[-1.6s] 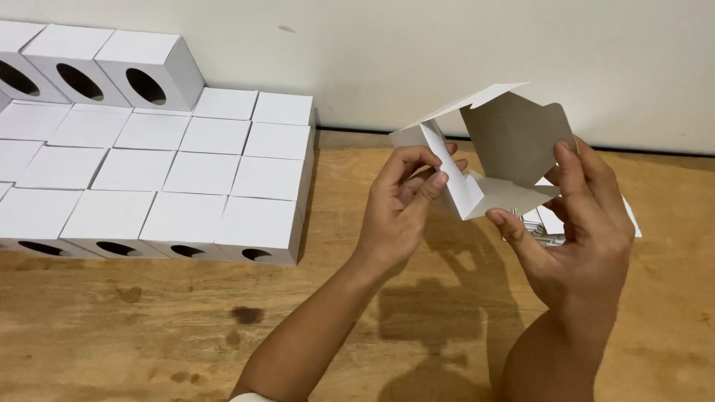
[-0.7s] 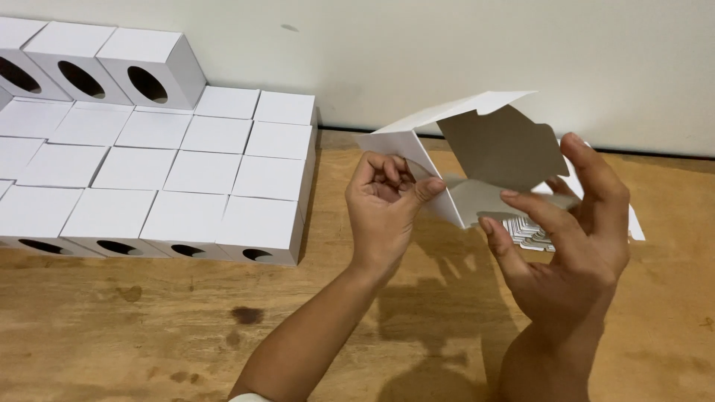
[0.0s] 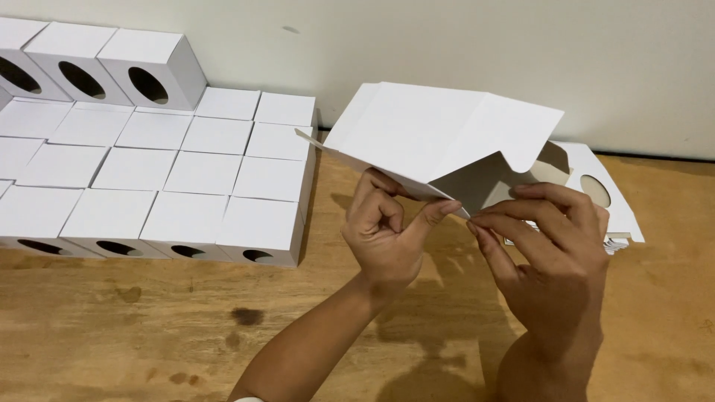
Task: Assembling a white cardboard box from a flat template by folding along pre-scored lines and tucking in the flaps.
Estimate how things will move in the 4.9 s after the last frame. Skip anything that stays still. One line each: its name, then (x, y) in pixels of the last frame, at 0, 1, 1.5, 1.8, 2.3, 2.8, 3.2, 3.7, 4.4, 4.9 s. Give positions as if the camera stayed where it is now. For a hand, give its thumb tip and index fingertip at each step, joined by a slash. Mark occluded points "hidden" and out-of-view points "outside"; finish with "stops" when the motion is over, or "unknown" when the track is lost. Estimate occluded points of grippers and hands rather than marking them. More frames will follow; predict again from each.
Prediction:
left hand: (451, 202)/(398, 236) (461, 200)/(423, 237) (464, 207)/(427, 245) (465, 208)/(427, 247) (462, 209)/(425, 250) (456, 206)/(421, 246) (463, 208)/(423, 249) stops
right hand: (481, 213)/(478, 223) (492, 213)/(493, 213) (490, 221)/(501, 216) (489, 222)/(500, 215) (487, 231)/(523, 219) (483, 222)/(527, 210) (489, 224)/(535, 218) (479, 226)/(535, 211) (484, 223)/(544, 225) (485, 219)/(553, 228)

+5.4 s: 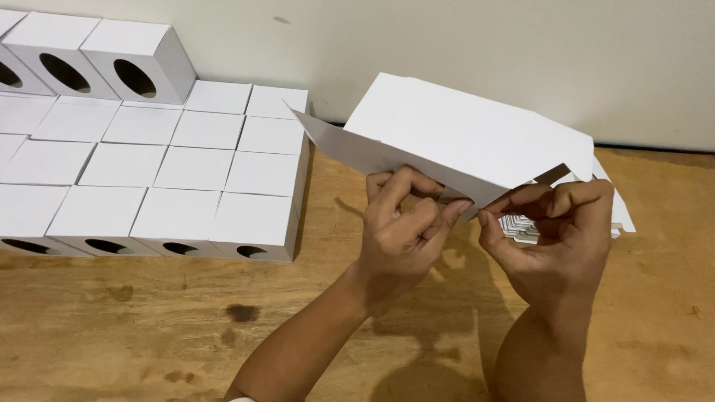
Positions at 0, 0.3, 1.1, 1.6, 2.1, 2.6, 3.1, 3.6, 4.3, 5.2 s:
white cardboard box with oval window: (452, 145) (444, 142) (450, 149) (452, 150) (452, 151) (452, 155) (449, 157) (447, 158) (433, 155) (423, 139)
left hand: (462, 200)/(426, 241) (453, 195)/(418, 234) (463, 200)/(429, 235) (464, 200)/(434, 232) (466, 202)/(438, 231) (467, 204)/(442, 229) (468, 202)/(439, 228) (462, 199)/(440, 222) (453, 189)/(412, 214) (430, 172)/(393, 202)
right hand: (479, 220)/(552, 214) (479, 214)/(555, 216) (484, 214)/(570, 214) (493, 210)/(580, 214) (498, 207)/(584, 212) (504, 203)/(592, 211) (509, 194)/(595, 207) (506, 183)/(593, 196) (483, 190)/(555, 190) (451, 209)/(498, 209)

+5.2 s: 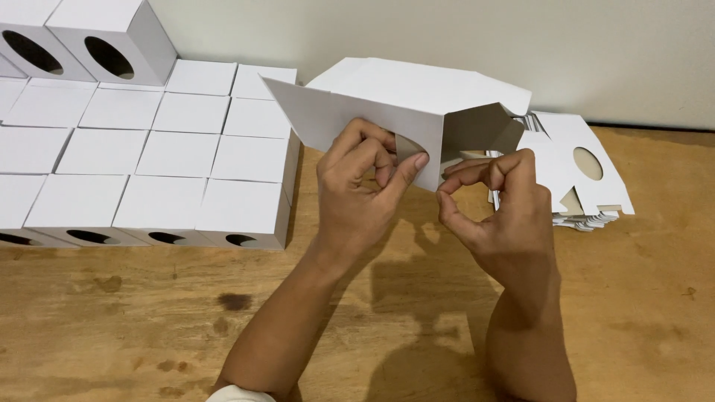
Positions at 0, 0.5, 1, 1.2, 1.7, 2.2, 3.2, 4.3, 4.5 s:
white cardboard box with oval window: (416, 117) (421, 114) (463, 130) (503, 154) (438, 218) (403, 223) (398, 211) (399, 223) (400, 226)
left hand: (422, 154)/(383, 187) (425, 158)/(386, 190) (475, 200)/(421, 153) (479, 213)/(464, 167) (422, 256)/(404, 224) (401, 264)/(392, 247) (392, 259)/(388, 236) (409, 270)/(395, 250) (412, 275)/(403, 261)
right hand: (446, 193)/(494, 193) (452, 194)/(505, 195) (461, 224)/(486, 188) (465, 251)/(495, 206) (439, 290)/(453, 256) (463, 309)/(457, 265) (427, 275)/(444, 249) (422, 269)/(432, 267) (427, 268)/(439, 271)

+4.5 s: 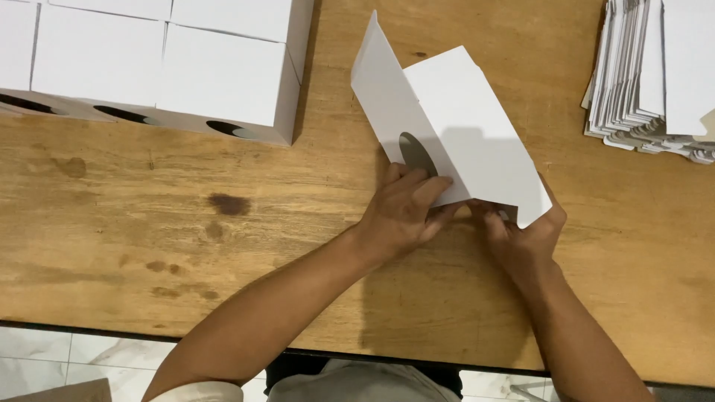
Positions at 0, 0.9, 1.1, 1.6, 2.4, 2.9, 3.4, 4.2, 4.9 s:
white cardboard box with oval window: (452, 132) (462, 130) (456, 139) (469, 131) (485, 166) (477, 161) (472, 162) (476, 158) (452, 120)
left hand: (456, 201)/(449, 183) (463, 202)/(440, 169) (456, 207)/(424, 180) (464, 205)/(431, 180) (460, 226)/(445, 177) (461, 214)/(439, 171) (454, 207)/(468, 163) (454, 199)/(440, 155) (439, 182)/(404, 133)
right hand: (476, 193)/(491, 199) (491, 202)/(538, 194) (475, 198)/(501, 176) (521, 235)/(533, 164) (493, 212)/(533, 174) (479, 203)/(489, 188) (480, 206)/(479, 193) (507, 211)/(496, 194) (459, 215)/(484, 166)

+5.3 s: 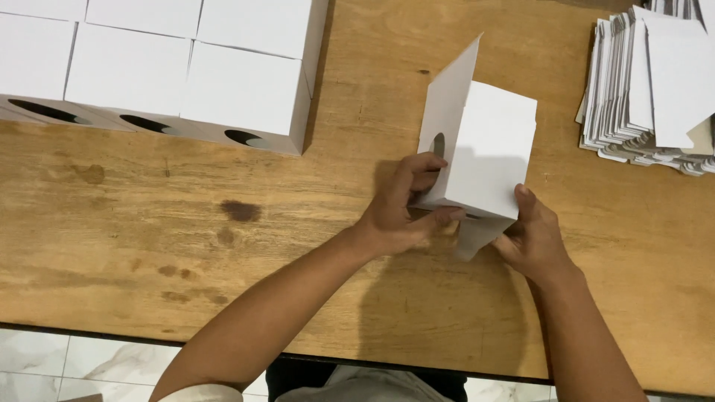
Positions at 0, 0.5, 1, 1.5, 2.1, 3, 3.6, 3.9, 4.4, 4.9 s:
left hand: (460, 214)/(441, 168) (466, 230)/(456, 188) (461, 231)/(453, 200) (463, 236)/(452, 204) (464, 239)/(449, 199) (468, 243)/(449, 196) (463, 231)/(438, 186) (462, 233)/(446, 187) (463, 227)/(444, 184) (464, 232)/(454, 181)
right hand: (486, 234)/(522, 186) (462, 232)/(521, 180) (460, 234)/(521, 182) (474, 230)/(525, 178) (469, 231)/(537, 171) (473, 256)/(536, 173) (477, 238)/(513, 184) (478, 226)/(522, 184) (480, 238)/(526, 176) (477, 217)/(531, 177)

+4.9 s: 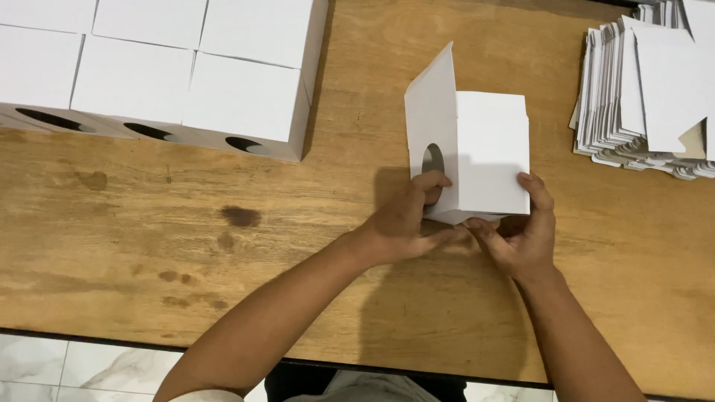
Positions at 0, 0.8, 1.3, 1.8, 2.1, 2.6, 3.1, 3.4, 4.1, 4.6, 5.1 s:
white cardboard box with oval window: (475, 156) (470, 152) (471, 153) (471, 154) (476, 157) (482, 147) (475, 144) (486, 157) (475, 172) (473, 169) (470, 165)
left hand: (460, 234)/(450, 184) (454, 217)/(454, 181) (451, 226)/(451, 184) (450, 223)/(443, 187) (451, 226)/(446, 193) (455, 205)/(439, 177) (449, 202)/(439, 162) (461, 209)/(432, 189) (458, 215)/(463, 210) (458, 212)/(463, 201) (457, 209)/(458, 200)
right hand: (473, 220)/(526, 180) (473, 213)/(526, 176) (475, 214)/(530, 175) (482, 219)/(523, 183) (487, 214)/(521, 198) (488, 213)/(506, 209) (499, 203)/(500, 201) (493, 200)/(507, 195) (495, 199)/(491, 212) (486, 206)/(497, 200) (522, 197)/(510, 205)

